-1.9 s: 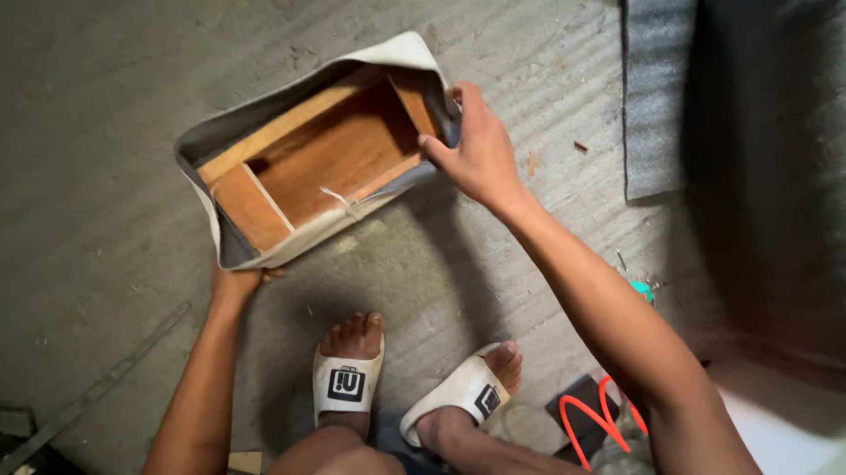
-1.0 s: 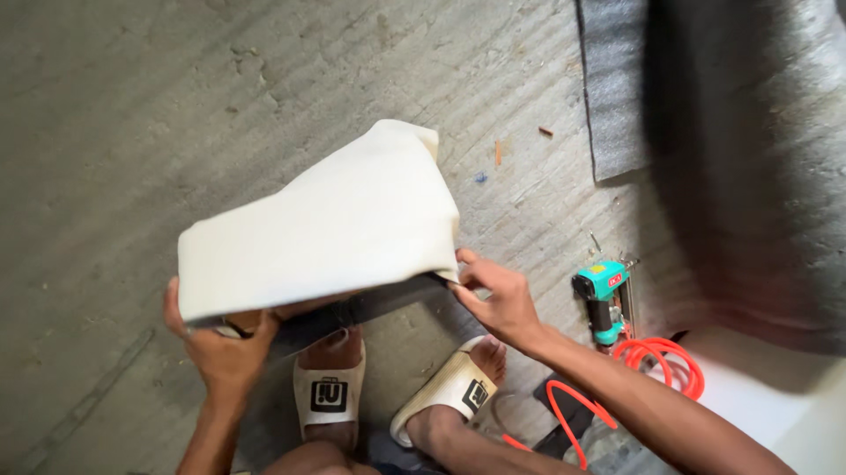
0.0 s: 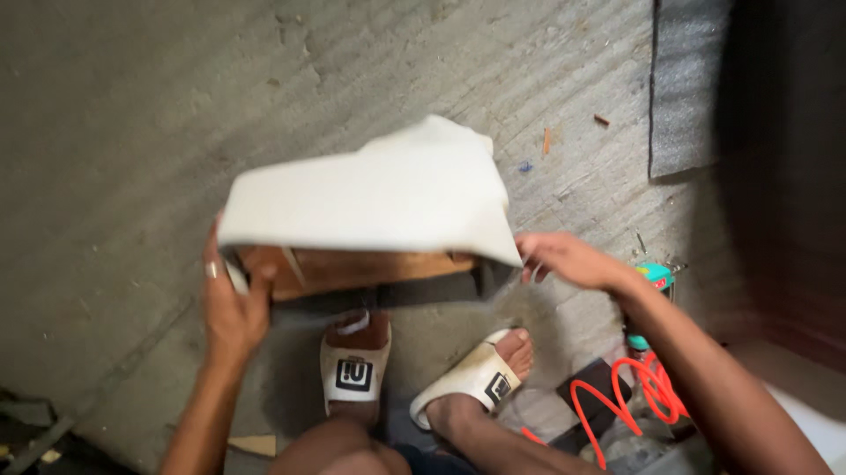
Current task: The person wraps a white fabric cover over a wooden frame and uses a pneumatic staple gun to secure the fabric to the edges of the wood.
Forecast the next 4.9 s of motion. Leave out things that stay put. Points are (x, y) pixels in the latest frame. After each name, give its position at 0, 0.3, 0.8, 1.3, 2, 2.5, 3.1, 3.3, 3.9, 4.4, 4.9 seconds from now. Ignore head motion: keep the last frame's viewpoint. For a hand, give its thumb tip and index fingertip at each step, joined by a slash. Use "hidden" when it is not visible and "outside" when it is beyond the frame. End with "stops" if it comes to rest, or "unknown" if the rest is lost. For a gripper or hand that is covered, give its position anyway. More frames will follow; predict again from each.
wooden frame with white fabric cover: (368, 218) (403, 227) (537, 188) (527, 224) (518, 255) (573, 141) (408, 164) (366, 117) (371, 129) (376, 138) (378, 150)
teal pneumatic staple gun: (650, 290) (650, 290) (650, 290) (650, 290) (650, 290) (650, 290) (650, 290) (650, 290) (637, 296) (641, 297) (562, 255)
orange coiled air hose: (632, 396) (632, 396) (632, 396) (632, 396) (632, 396) (632, 396) (632, 396) (632, 396) (632, 396) (635, 404) (552, 350)
left hand: (268, 264)/(225, 222) (295, 331)/(239, 230) (407, 209)/(399, 171) (536, 106)/(503, 153) (520, 109)/(502, 173) (459, 92)/(485, 85) (319, 6)/outside (512, 197)/(497, 185) (502, 216)/(497, 213) (504, 210)/(492, 207) (503, 202)/(484, 201)
right hand: (525, 248)/(506, 251) (521, 221)/(499, 216) (669, 175)/(672, 118) (650, 163)/(624, 160) (659, 162)/(625, 186) (804, 58)/(730, 56) (496, 248)/(495, 227) (497, 246)/(493, 234) (619, 319)/(652, 289) (622, 309)/(649, 279) (543, 271)/(549, 257)

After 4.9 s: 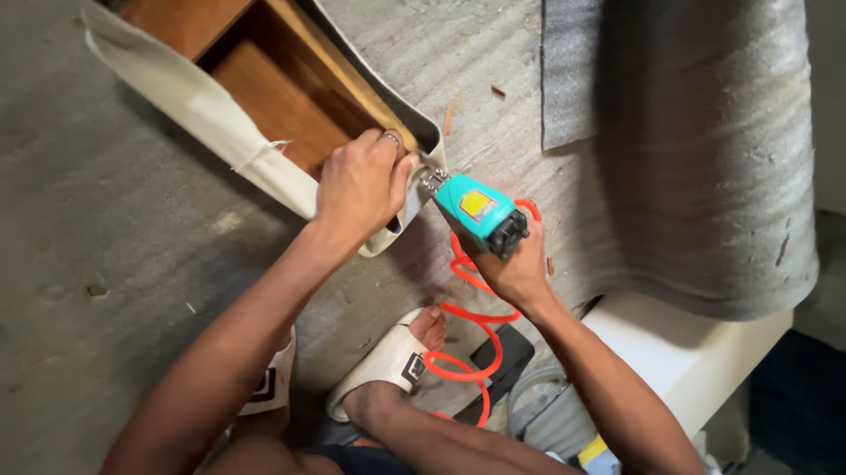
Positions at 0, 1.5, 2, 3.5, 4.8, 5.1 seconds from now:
wooden frame with white fabric cover: (264, 99) (308, 114) (325, 114) (246, 150) (291, 161) (301, 162)
teal pneumatic staple gun: (478, 215) (433, 253) (434, 267) (535, 239) (508, 230) (496, 256)
orange coiled air hose: (476, 317) (482, 284) (485, 279) (533, 291) (538, 290) (539, 278)
left hand: (416, 160)/(396, 160) (371, 212)/(362, 212) (360, 215)/(354, 215) (455, 261)/(411, 216) (417, 197)/(409, 186) (410, 255)/(393, 247)
right hand: (460, 231)/(465, 216) (436, 274)/(441, 257) (424, 300)/(435, 254) (507, 262)/(512, 249) (486, 267)/(498, 254) (486, 280)/(495, 270)

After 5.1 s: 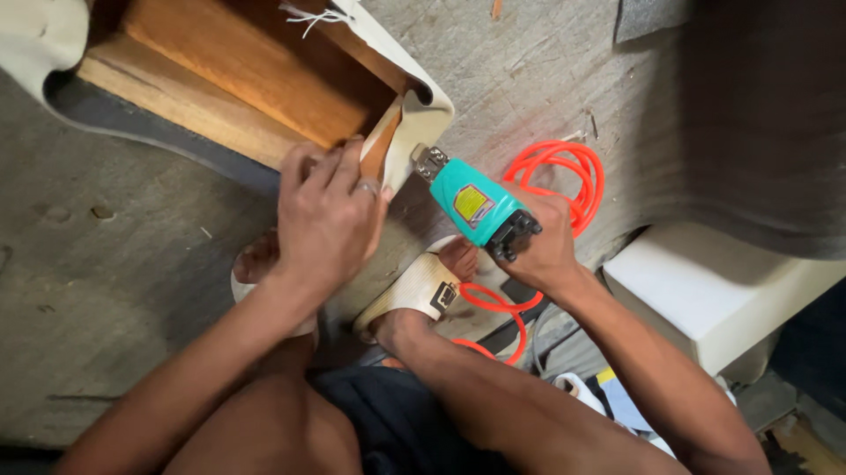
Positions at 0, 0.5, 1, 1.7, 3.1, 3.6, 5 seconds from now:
wooden frame with white fabric cover: (238, 66) (258, 62) (278, 69) (263, 80) (264, 87) (277, 69) (365, 72)
teal pneumatic staple gun: (478, 208) (463, 214) (446, 234) (539, 187) (511, 181) (522, 163) (366, 211)
orange coiled air hose: (535, 237) (539, 232) (557, 223) (545, 265) (539, 262) (533, 254) (481, 244)
left hand: (386, 192)/(367, 182) (386, 192)/(370, 173) (371, 194)/(370, 135) (361, 155)/(363, 138) (461, 103)/(411, 65) (224, 224)/(73, 131) (278, 163)/(243, 110)
right hand: (480, 224)/(491, 212) (457, 240)/(462, 201) (455, 247)/(452, 207) (515, 217)/(521, 200) (494, 211)/(499, 194) (517, 195)/(521, 181) (383, 235)/(377, 211)

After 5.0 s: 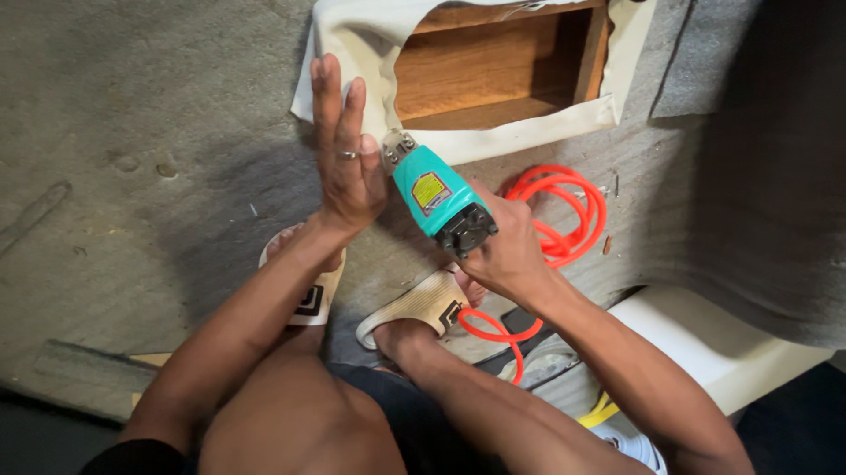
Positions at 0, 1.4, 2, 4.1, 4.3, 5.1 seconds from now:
wooden frame with white fabric cover: (476, 73) (444, 74) (463, 74) (400, 126) (401, 122) (405, 107)
teal pneumatic staple gun: (439, 198) (610, 125) (591, 116) (623, 236) (638, 213) (624, 165)
orange coiled air hose: (545, 244) (568, 297) (568, 291) (540, 313) (545, 301) (571, 280)
left hand: (368, 138)/(358, 82) (490, 125)/(470, 127) (430, 140)/(407, 139) (515, 54)/(543, 33) unknown
right hand: (450, 223)/(450, 199) (635, 65)/(600, 151) (622, 60)/(573, 153) (605, 255)/(604, 254) (617, 244)/(614, 239) (599, 196)/(611, 174)

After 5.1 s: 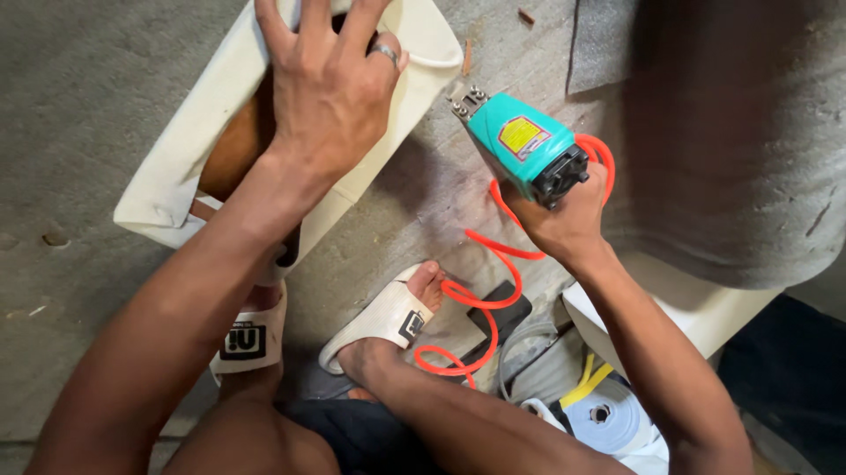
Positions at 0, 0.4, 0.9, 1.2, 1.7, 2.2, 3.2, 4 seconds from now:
wooden frame with white fabric cover: (278, 125) (279, 125) (278, 110) (290, 105) (291, 110) (333, 140) (381, 162) (369, 145)
teal pneumatic staple gun: (522, 145) (497, 117) (530, 99) (522, 89) (464, 65) (496, 143) (396, 339) (457, 210)
orange coiled air hose: (496, 270) (503, 256) (495, 264) (530, 263) (548, 240) (523, 303) (535, 250) (567, 293)
left hand: (383, 58)/(377, 54) (390, 61)/(378, 57) (402, 93)/(378, 78) (403, 92)/(381, 98) (384, 96)/(372, 84) (341, 275)/(302, 258) (322, 270)/(309, 232) (362, 272)/(347, 247)
right hand: (506, 180)/(512, 156) (480, 154)/(490, 148) (510, 138)/(511, 134) (518, 129)/(540, 130) (427, 73)/(491, 85) (497, 170)/(538, 196) (438, 343)/(409, 310) (473, 242)/(514, 234)

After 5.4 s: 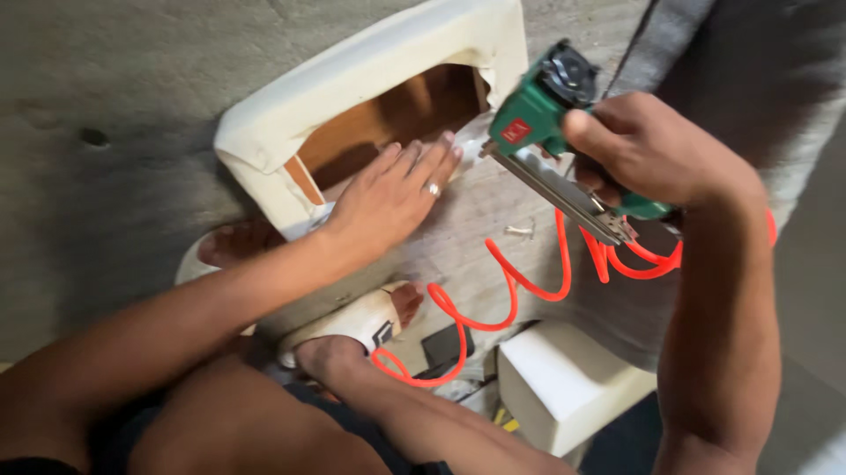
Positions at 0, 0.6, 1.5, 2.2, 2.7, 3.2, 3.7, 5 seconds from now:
wooden frame with white fabric cover: (377, 119) (433, 115) (440, 94) (454, 51) (365, 35) (364, 37) (364, 35) (343, 65)
teal pneumatic staple gun: (555, 132) (573, 125) (583, 251) (508, 228) (492, 219) (527, 207) (527, 207) (516, 240)
orange coiled air hose: (535, 284) (580, 275) (543, 305) (547, 336) (538, 319) (538, 319) (538, 319) (456, 320)
left hand: (414, 194)/(445, 144) (420, 217)/(412, 156) (422, 205)/(442, 146) (373, 107)/(369, 80) (360, 170)/(369, 138) (320, 242)/(310, 208) (441, 172)/(425, 150) (440, 98)/(440, 90)
right hand: (566, 118)/(594, 170) (569, 93)/(581, 155) (597, 254)/(605, 272) (475, 252)/(516, 211) (484, 227)/(498, 209) (417, 195)/(381, 159) (486, 163)/(490, 154) (478, 249)/(490, 246)

